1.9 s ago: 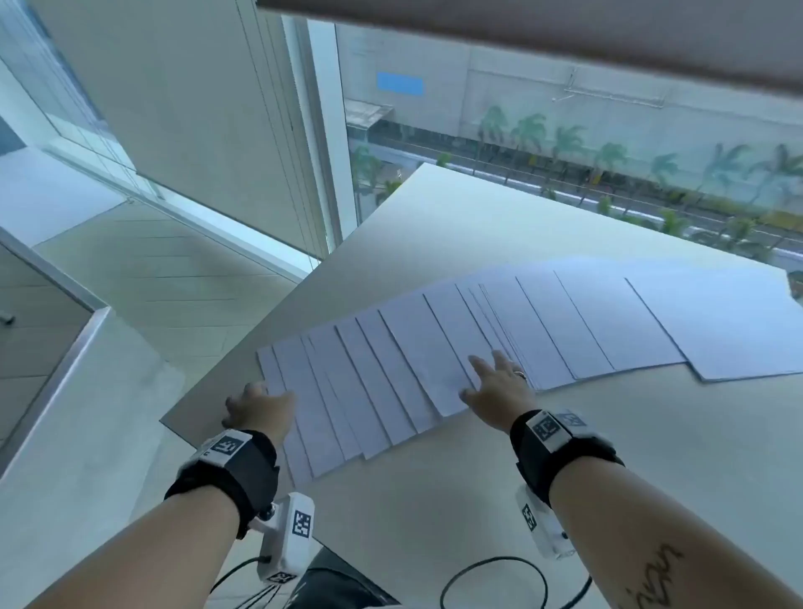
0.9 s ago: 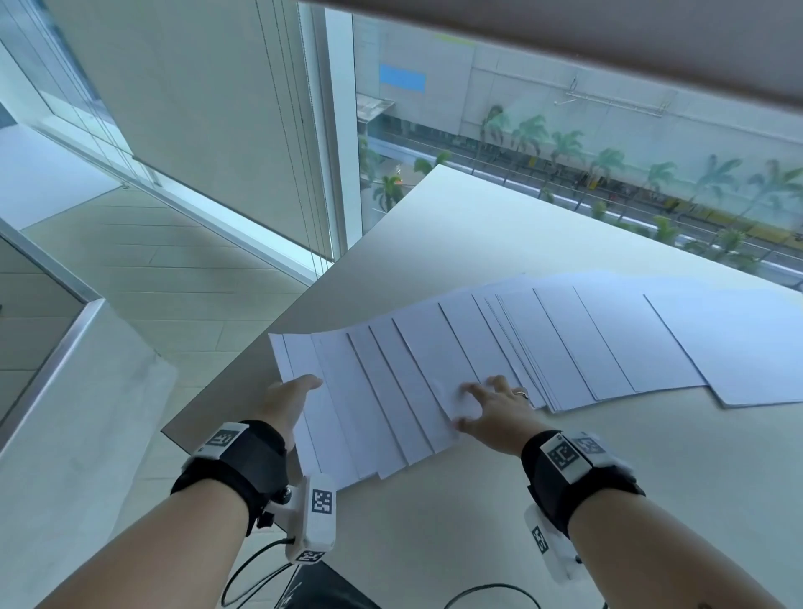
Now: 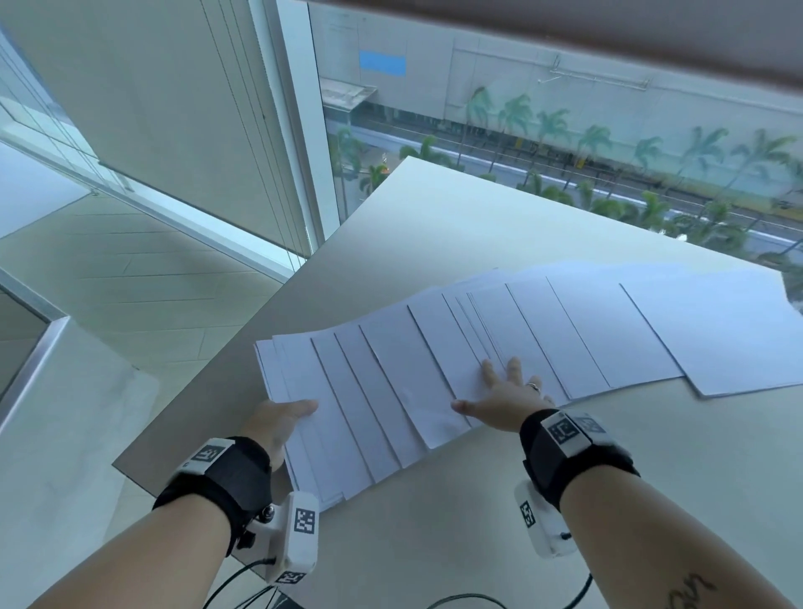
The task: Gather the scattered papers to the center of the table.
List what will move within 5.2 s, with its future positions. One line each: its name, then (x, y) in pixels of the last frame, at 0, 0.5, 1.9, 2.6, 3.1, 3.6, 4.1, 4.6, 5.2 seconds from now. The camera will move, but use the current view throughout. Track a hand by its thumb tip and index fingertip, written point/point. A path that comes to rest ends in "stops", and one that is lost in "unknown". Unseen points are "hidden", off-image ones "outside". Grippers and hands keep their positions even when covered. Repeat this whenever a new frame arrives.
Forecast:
stack of white paper sheets: (483, 352) (479, 354) (486, 410) (484, 420) (472, 415) (449, 418) (436, 422) (428, 419) (403, 426)
left hand: (324, 401)/(305, 402) (305, 409)/(309, 405) (286, 443)/(286, 445) (302, 443)/(277, 441) (300, 441)/(286, 433) (298, 418)/(278, 424) (298, 423)/(267, 429) (303, 426)/(266, 429) (303, 413)/(264, 426)
right hand: (454, 402)/(485, 362) (513, 391)/(547, 354) (604, 448)/(637, 419) (557, 502)/(573, 472) (559, 445)/(621, 431) (505, 453)/(563, 419) (516, 424)/(547, 400) (593, 440)/(661, 430) (505, 406)/(545, 415)

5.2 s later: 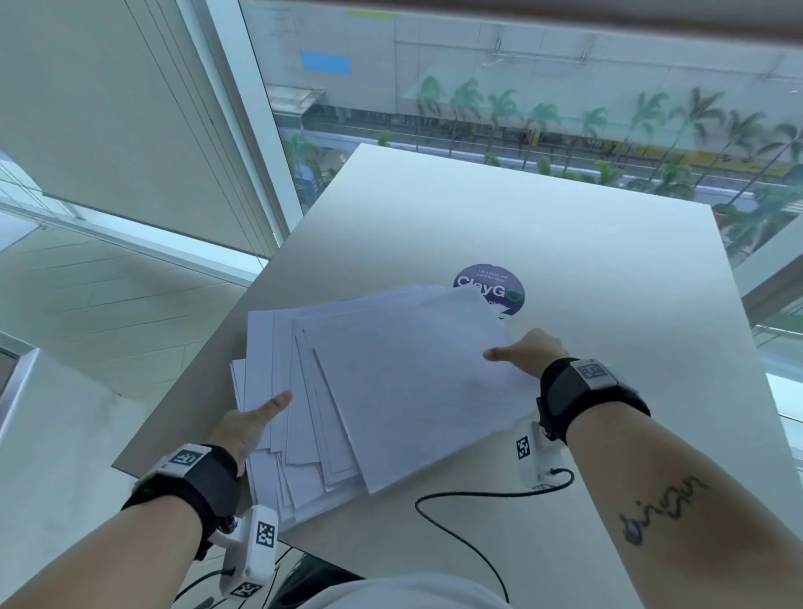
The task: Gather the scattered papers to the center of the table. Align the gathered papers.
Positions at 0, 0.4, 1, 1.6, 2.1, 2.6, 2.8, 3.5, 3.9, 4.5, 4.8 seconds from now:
stack of white paper sheets: (389, 389) (366, 393) (356, 396) (368, 394) (436, 392) (459, 389) (457, 386) (453, 389) (450, 390) stops
left hand: (292, 388)/(257, 410) (293, 394)/(269, 411) (299, 410)/(283, 409) (301, 402)/(291, 402) (364, 378)/(362, 369) (392, 371)/(366, 352) (387, 366)/(363, 349) (371, 366)/(367, 349) (370, 368)/(373, 354) (373, 369)/(379, 364) (377, 368)/(377, 355)
right hand: (479, 354)/(517, 358) (459, 353)/(477, 361) (441, 377)/(444, 353) (458, 385)/(466, 362) (528, 404)/(519, 399) (547, 415)/(547, 413) (536, 412)/(551, 397) (539, 418)/(551, 425) (527, 413)/(541, 421) (532, 397)/(547, 407) (527, 410)/(539, 412)

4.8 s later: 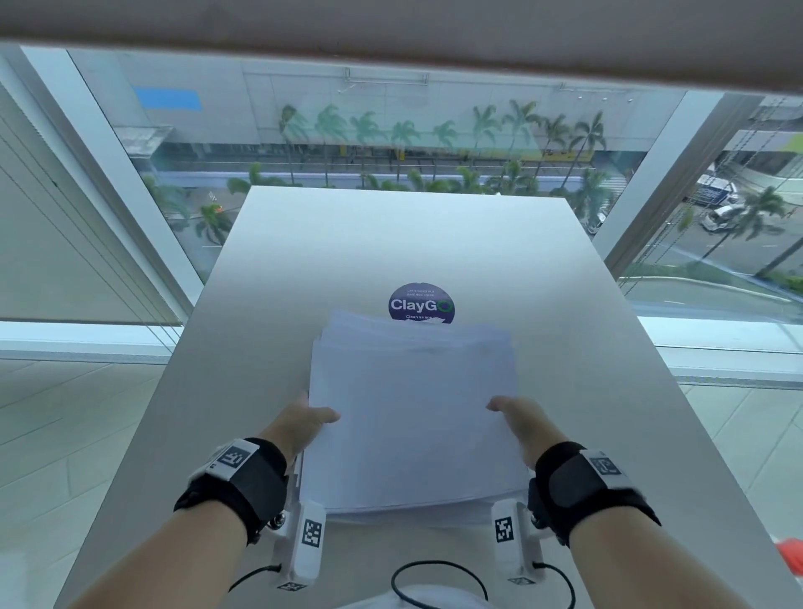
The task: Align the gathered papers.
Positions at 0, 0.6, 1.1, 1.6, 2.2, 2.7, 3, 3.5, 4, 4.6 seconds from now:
stack of white paper sheets: (414, 417) (421, 316) (421, 337) (418, 335) (415, 352) (413, 349) (414, 348) (417, 344) stops
left hand: (343, 415)/(336, 400) (331, 361)/(334, 335) (344, 357)/(330, 324) (330, 340)/(328, 324) (342, 351)/(324, 317) (335, 344)/(315, 318) (342, 348)/(327, 312) (339, 339)/(329, 325) (308, 287)/(311, 309) (317, 290)/(318, 290)
right hand: (489, 409)/(496, 407) (500, 354)/(497, 330) (508, 349)/(511, 327) (510, 341)/(510, 324) (498, 339)/(509, 316) (507, 335)/(522, 334) (497, 338)/(509, 330) (519, 323)/(506, 323) (552, 284)/(531, 287) (536, 290)/(528, 306)

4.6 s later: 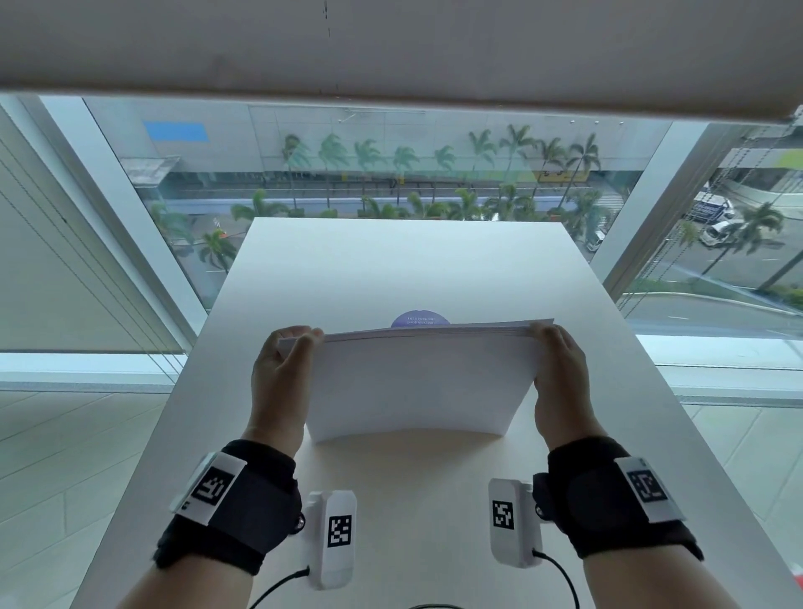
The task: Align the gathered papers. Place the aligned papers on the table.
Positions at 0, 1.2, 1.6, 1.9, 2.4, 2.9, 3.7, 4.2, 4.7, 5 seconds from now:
stack of white paper sheets: (418, 379) (414, 378) (411, 373) (416, 371) (413, 374) (412, 378) (413, 364) (410, 362) stops
left hand: (315, 327)/(316, 327) (338, 375)/(328, 358) (342, 378)/(326, 343) (331, 365)/(329, 349) (336, 375)/(335, 357) (341, 365)/(329, 352) (353, 365)/(349, 342) (355, 349)/(345, 326) stops
right hand: (532, 322)/(524, 339) (510, 369)/(512, 356) (507, 369)/(506, 337) (515, 362)/(513, 344) (476, 361)/(463, 316) (439, 336)/(418, 330) (483, 372)/(471, 352) (499, 327)/(509, 286) (478, 315)/(486, 244) (430, 335)/(422, 261)

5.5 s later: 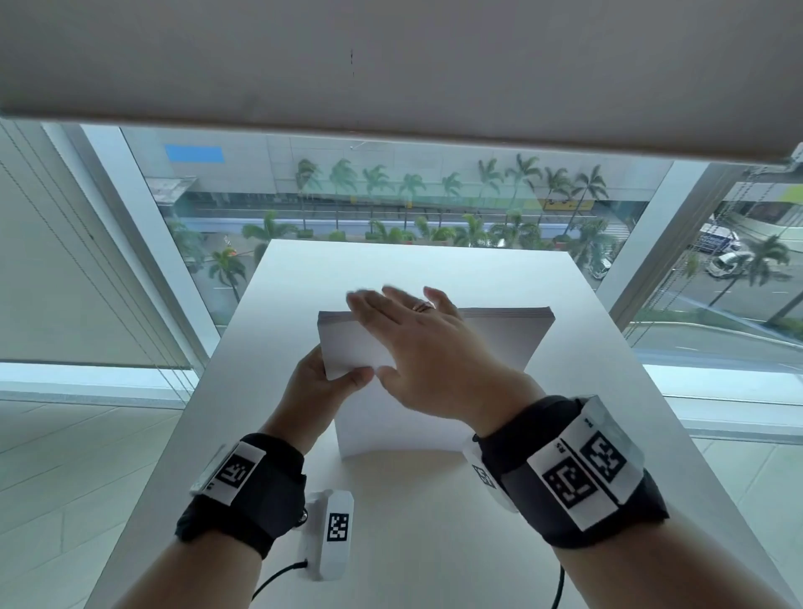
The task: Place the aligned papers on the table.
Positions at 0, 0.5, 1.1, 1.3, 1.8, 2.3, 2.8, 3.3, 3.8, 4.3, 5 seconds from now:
left hand: (374, 369)/(371, 345) (370, 375)/(373, 357) (367, 373)/(371, 354) (368, 372)/(371, 352) (367, 373)/(370, 353) (509, 370)/(510, 301) (532, 359)/(524, 284) (422, 347)/(406, 270) (357, 342)/(356, 274) (364, 363)/(363, 334) (359, 361)/(361, 336)
right hand: (374, 356)/(343, 275) (436, 320)/(435, 269) (500, 358)/(539, 302) (482, 381)/(486, 335) (485, 381)/(481, 344) (485, 379)/(475, 363) (486, 370)/(475, 363) (485, 380)/(477, 358) (483, 383)/(477, 361) (487, 362)/(486, 345) (510, 371)/(505, 325)

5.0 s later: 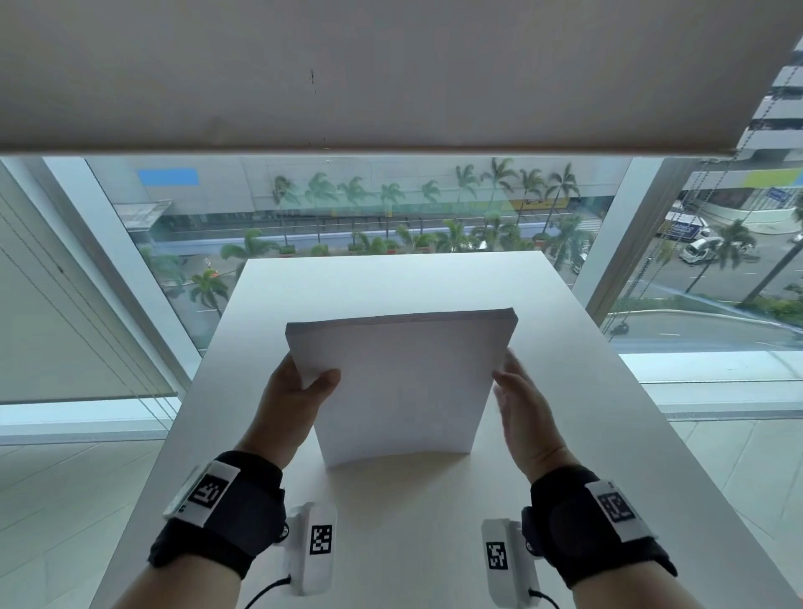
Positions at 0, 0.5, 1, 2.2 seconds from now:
stack of white paper sheets: (401, 385) (401, 380) (402, 374) (405, 402)
left hand: (337, 377)/(338, 351) (343, 393)/(345, 369) (346, 436)/(351, 421) (353, 438)/(337, 400)
right hand: (487, 374)/(479, 329) (467, 427)/(451, 399) (473, 436)/(457, 428) (479, 438)/(470, 422)

